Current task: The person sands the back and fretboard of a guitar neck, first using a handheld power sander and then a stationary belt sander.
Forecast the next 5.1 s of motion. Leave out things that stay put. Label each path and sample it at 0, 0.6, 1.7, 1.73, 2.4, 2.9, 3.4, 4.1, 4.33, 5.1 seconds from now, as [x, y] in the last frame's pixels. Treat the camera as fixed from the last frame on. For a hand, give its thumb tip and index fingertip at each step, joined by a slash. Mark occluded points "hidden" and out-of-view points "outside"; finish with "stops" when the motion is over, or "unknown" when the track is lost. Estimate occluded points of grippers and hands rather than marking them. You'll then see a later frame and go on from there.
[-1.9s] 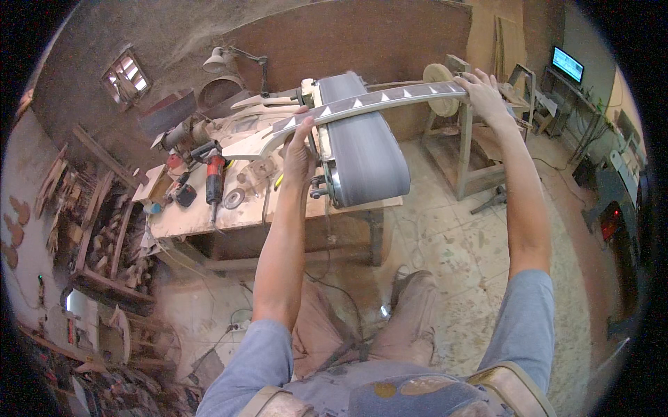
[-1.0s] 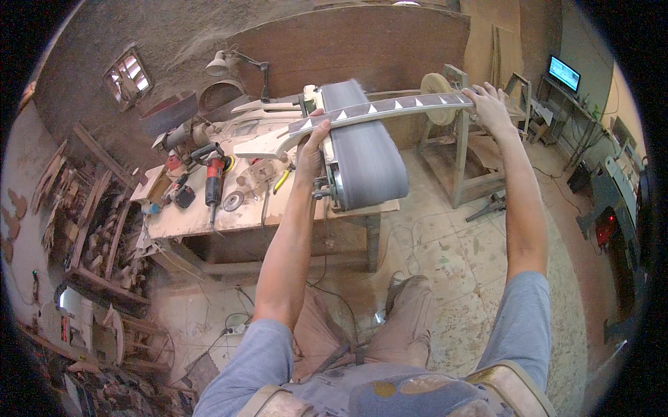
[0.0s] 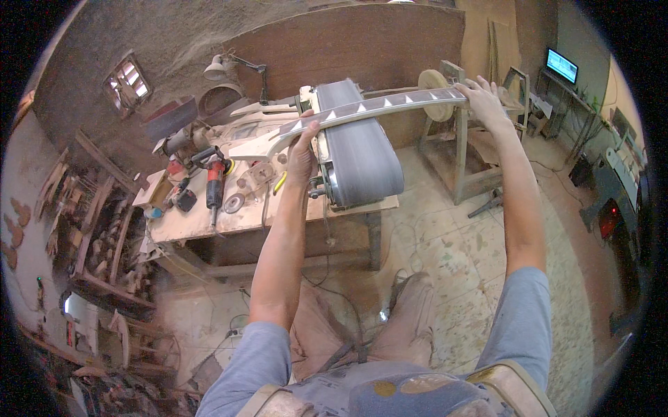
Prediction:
wooden guitar neck with triangle inlays: [353, 111] [327, 116] [363, 108] [364, 108] [342, 111] [315, 117] [294, 120] [355, 110] [321, 117] [286, 125]
left hand: [315, 124]/[311, 112] [291, 133]/[287, 121] [324, 120]/[322, 108] [325, 120]/[322, 108] [306, 126]/[302, 114] [278, 134]/[275, 123] [244, 138]/[248, 127] [316, 123]/[314, 111] [280, 133]/[279, 122] [234, 145]/[238, 133]
right hand: [470, 102]/[457, 84] [445, 96]/[433, 82] [477, 108]/[465, 82] [477, 107]/[465, 82] [457, 98]/[445, 80] [436, 94]/[422, 79] [420, 108]/[404, 88] [471, 105]/[461, 85] [441, 100]/[430, 83] [409, 114]/[394, 90]

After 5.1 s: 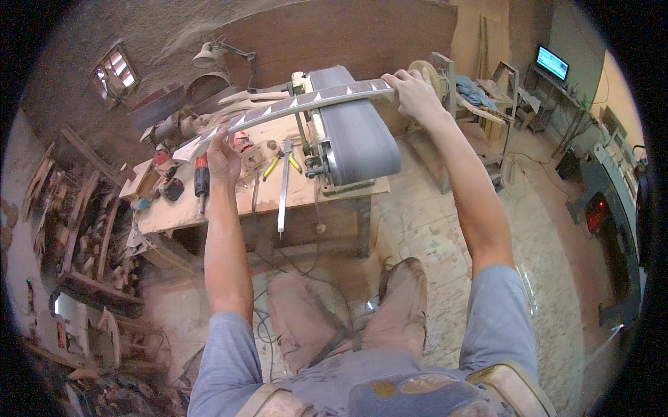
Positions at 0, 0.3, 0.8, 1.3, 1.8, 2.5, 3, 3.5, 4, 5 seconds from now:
wooden guitar neck with triangle inlays: [280, 108] [330, 99] [339, 99] [271, 90] [266, 123] [243, 161] [251, 159] [263, 179] [264, 168] [270, 159]
left hand: [227, 128]/[230, 117] [279, 111]/[280, 100] [298, 111]/[296, 100] [199, 105]/[206, 93] [208, 88]/[222, 75] [191, 128]/[222, 101] [205, 121]/[234, 106] [220, 112]/[246, 104] [240, 116]/[256, 106] [236, 106]/[256, 98]
right hand: [402, 101]/[388, 77] [452, 105]/[438, 80] [459, 98]/[449, 77] [430, 101]/[415, 82] [428, 261]/[408, 236] [338, 305]/[330, 275] [330, 304]/[330, 268] [325, 306]/[316, 265] [341, 336]/[315, 254] [360, 317]/[331, 241]

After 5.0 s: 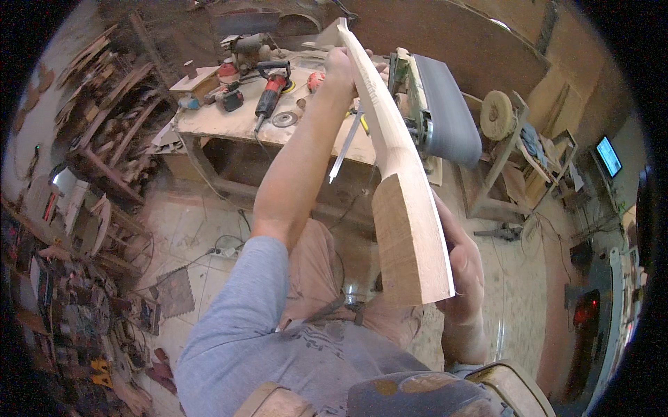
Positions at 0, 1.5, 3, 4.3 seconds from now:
wooden guitar neck with triangle inlays: [378, 101] [412, 76] [404, 80] [397, 76]
left hand: [344, 47]/[365, 50] [344, 9]/[367, 12] [357, 69]/[361, 63] [329, 67]/[333, 60]
right hand: [458, 247]/[420, 188] [469, 238]/[470, 188] [510, 125]/[506, 102] [498, 117]/[493, 95]

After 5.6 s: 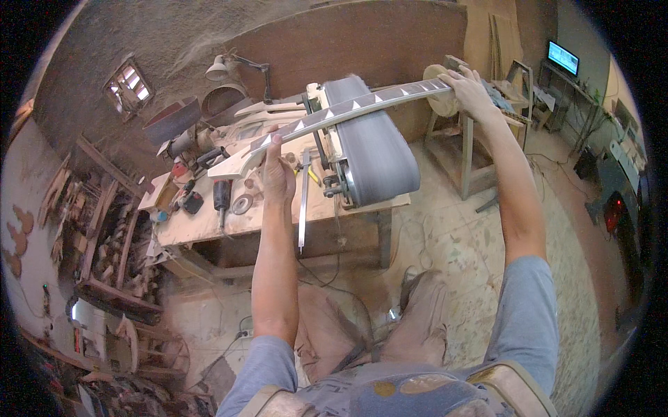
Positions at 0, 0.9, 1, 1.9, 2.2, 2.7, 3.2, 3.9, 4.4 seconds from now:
wooden guitar neck with triangle inlays: [322, 119] [306, 122] [319, 119] [341, 114] [318, 118] [303, 122] [374, 110] [317, 123] [306, 157]
left hand: [278, 138]/[275, 128] [235, 144]/[242, 134] [251, 135]/[258, 126] [292, 129]/[291, 118] [263, 136]/[265, 125] [234, 145]/[241, 134] [317, 118]/[318, 108] [265, 143]/[267, 131] [217, 188]/[224, 169]
right hand: [456, 93]/[442, 75] [448, 118]/[430, 89] [465, 122]/[449, 91] [482, 106]/[465, 82] [458, 103]/[442, 80] [438, 112]/[420, 84] [517, 126]/[499, 97] [462, 106]/[445, 81] [464, 135]/[445, 109]

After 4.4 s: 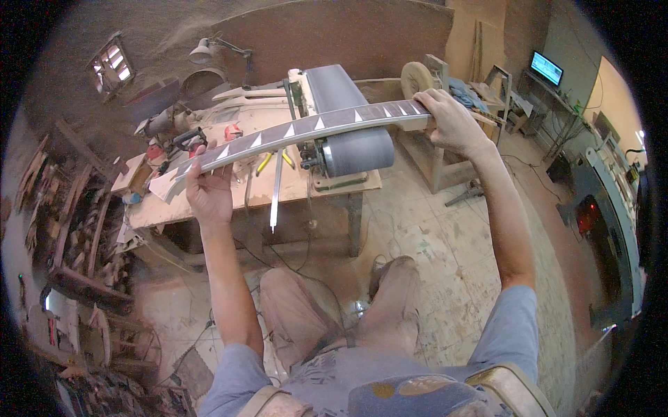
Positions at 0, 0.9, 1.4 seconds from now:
left hand: [194, 162]/[202, 145] [188, 170]/[190, 144] [186, 165]/[186, 144]
right hand: [437, 124]/[420, 98] [425, 116]/[419, 95] [426, 113]/[422, 94]

